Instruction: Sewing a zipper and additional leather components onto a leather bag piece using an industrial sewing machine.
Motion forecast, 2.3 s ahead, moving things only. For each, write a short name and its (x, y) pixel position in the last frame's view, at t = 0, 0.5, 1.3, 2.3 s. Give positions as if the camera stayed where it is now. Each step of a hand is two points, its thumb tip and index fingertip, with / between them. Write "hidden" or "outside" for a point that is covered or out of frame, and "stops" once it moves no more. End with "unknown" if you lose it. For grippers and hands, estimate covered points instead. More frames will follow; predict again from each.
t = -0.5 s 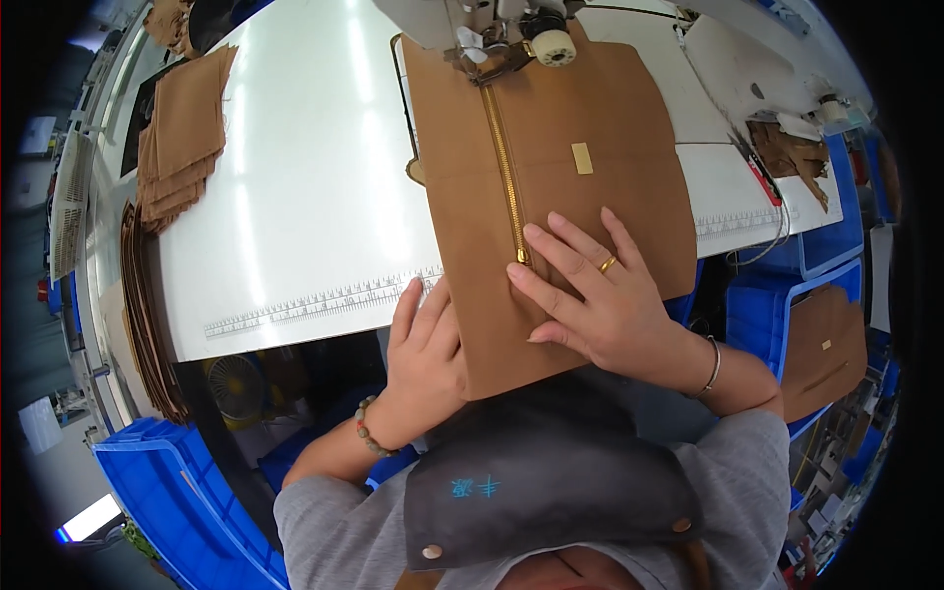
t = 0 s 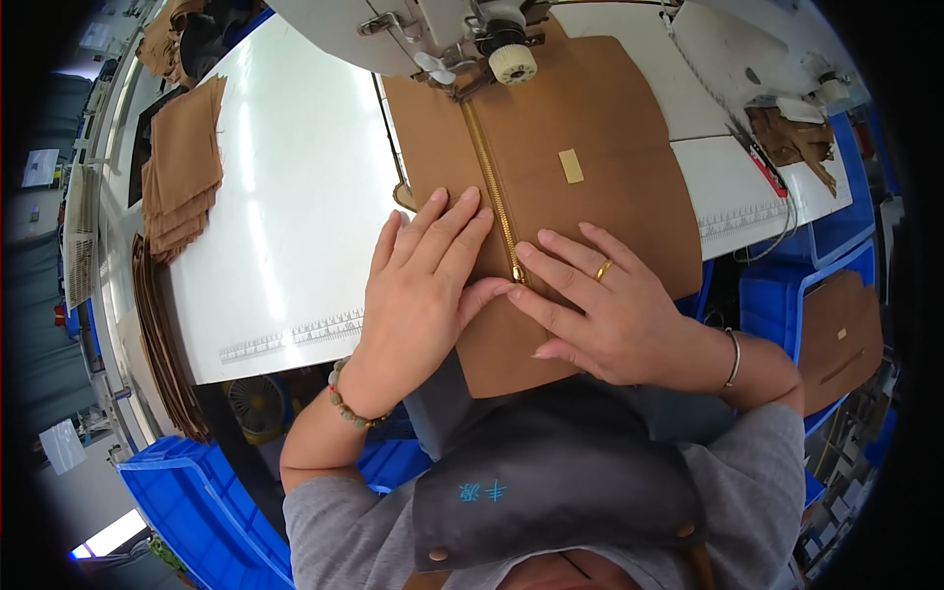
brown leather bag panel with gold zipper: (549, 204) (546, 202) (543, 180) (520, 120)
left hand: (502, 284)/(482, 206) (511, 307)/(477, 196) (504, 278)/(476, 167) (486, 240)/(463, 164)
right hand: (545, 352)/(521, 290) (536, 298)/(514, 189) (532, 272)/(507, 162) (520, 225)/(499, 155)

